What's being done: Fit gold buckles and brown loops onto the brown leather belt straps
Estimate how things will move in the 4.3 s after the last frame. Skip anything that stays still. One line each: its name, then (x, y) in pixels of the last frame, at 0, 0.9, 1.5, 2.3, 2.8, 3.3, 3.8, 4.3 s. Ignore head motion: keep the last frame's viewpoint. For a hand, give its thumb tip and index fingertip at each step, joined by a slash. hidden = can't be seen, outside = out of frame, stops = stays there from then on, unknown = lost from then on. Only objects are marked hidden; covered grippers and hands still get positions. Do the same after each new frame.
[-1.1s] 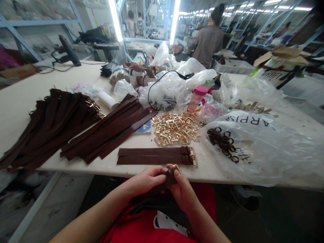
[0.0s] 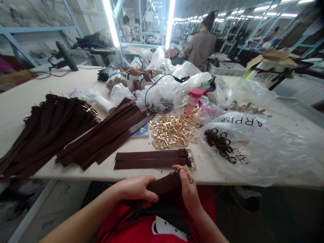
brown leather strap with gold buckle: (162, 185) (149, 161) stops
brown leather strap: hidden (119, 137) (147, 163) (160, 177) (155, 181) (155, 178) (156, 178) (156, 171)
small brown leather loop: hidden hidden hidden (208, 140) (193, 151) (174, 155) (169, 160) hidden
left hand: (157, 195)/(158, 190) (133, 133)/(129, 130) (144, 166)/(142, 168) (168, 172)/(169, 170) (165, 171)/(168, 169) (162, 172)/(164, 173) (164, 170)/(166, 168) (164, 162)/(160, 169)
right hand: (182, 170)/(176, 168) (193, 155)/(194, 151) (201, 156)/(197, 149) (207, 141)/(208, 143) (197, 146)/(197, 141) (177, 158)/(177, 154) (170, 163)/(173, 153) (184, 138)/(185, 137)

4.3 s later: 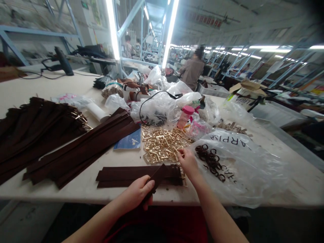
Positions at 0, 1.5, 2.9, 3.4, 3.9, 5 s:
brown leather strap: (147, 192) (141, 192) (143, 203) (143, 207) (143, 211) (144, 212)
gold buckle: (178, 153) (166, 180) (155, 191) (153, 194) (153, 196) (151, 200)
left hand: (156, 182)/(151, 189) (153, 182)/(152, 185) (158, 193)/(155, 199) (156, 197)/(154, 202) (155, 197)/(155, 207) (156, 201)/(154, 210)
right hand: (177, 155)/(178, 153) (168, 180)/(168, 174) (161, 188)/(159, 186) (157, 194)/(159, 189) (159, 193)/(159, 188) (158, 200)/(155, 197)

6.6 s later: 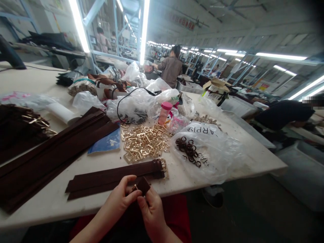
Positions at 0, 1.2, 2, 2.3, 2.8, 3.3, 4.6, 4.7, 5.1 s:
brown leather strap: (133, 200) (127, 194) (126, 195) (125, 200) (128, 203) (127, 207) (127, 217) (127, 218) (129, 215)
gold buckle: (136, 188) (136, 187) (134, 187) (133, 193) (133, 192) (135, 193) (154, 188) (153, 189) (148, 198)
left hand: (140, 191)/(137, 184) (132, 189)/(133, 188) (134, 193)/(134, 192) (128, 199)/(134, 185) (129, 199)/(133, 186) (128, 200)/(131, 189) (133, 205)/(135, 210) (133, 211)/(136, 212) (134, 215)/(142, 205)
right hand: (139, 199)/(134, 189) (140, 184)/(142, 184) (137, 186)/(138, 181) (136, 188)/(135, 183) (138, 192)/(138, 193) (135, 200)/(132, 201) (140, 190)/(141, 189) (141, 191)/(141, 189) (134, 202)/(137, 199)

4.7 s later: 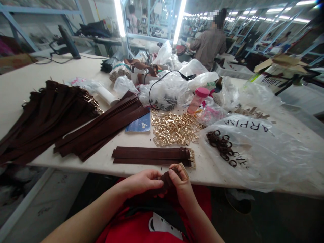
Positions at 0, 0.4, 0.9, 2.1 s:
brown leather strap with gold buckle: (152, 158) (152, 158) (152, 158) (160, 163)
stack of buckled brown straps: (153, 155) (153, 155) (153, 155) (159, 161)
brown leather strap: (159, 188) (161, 187) (165, 184) (159, 165)
gold buckle: (183, 172) (178, 178) (179, 178) (189, 155)
left hand: (167, 184)/(167, 186) (166, 188)/(172, 182) (164, 187)/(166, 167) (158, 171)/(154, 156)
right hand: (171, 170)/(171, 169) (165, 177)/(167, 176) (174, 173)/(168, 168) (184, 165)/(193, 153)

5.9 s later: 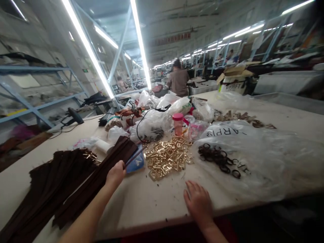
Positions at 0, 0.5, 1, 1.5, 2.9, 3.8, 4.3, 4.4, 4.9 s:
brown leather strap: (112, 179) (170, 210) (162, 206) (159, 207) outside (168, 219) (165, 195) (163, 196) (148, 200)
small brown leather loop: hidden hidden (208, 154) (209, 159) outside (183, 195) hidden hidden hidden
left hand: (126, 168)/(126, 168) (178, 214)/(176, 211) (173, 192)/(174, 189) (168, 193)/(172, 189) outside (174, 212)/(176, 214) (174, 183)/(175, 188) (170, 181)/(171, 184) (156, 191)/(156, 191)
right hand: (186, 190)/(186, 182) (184, 188)/(182, 188) (209, 153)/(208, 151) (209, 158)/(211, 158) (206, 232)/(197, 242) (183, 197)/(179, 196) (183, 178)/(180, 177) (182, 173)/(180, 170) (172, 171)/(173, 173)

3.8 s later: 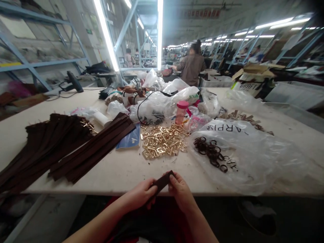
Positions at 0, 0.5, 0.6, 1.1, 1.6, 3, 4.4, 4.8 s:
brown leather strap: (153, 191) (155, 173) (153, 173) (138, 174) (130, 182) (141, 185) (142, 192) (140, 194)
gold buckle: hidden hidden hidden (163, 153) (144, 175) (160, 169) (150, 184) (148, 184)
left hand: (160, 187)/(161, 189) (165, 164)/(164, 169) (162, 162)/(161, 164) (146, 168)/(146, 168) (144, 173)/(143, 173) (150, 182)/(152, 181) (152, 187)/(153, 193) (150, 186)/(152, 193)
right hand: (171, 177)/(167, 175) (173, 162)/(171, 161) (174, 157)/(173, 155) (165, 154)/(166, 156) (142, 179)/(144, 182) (163, 169)/(165, 166) (155, 183)/(153, 180) (152, 186)/(153, 180)

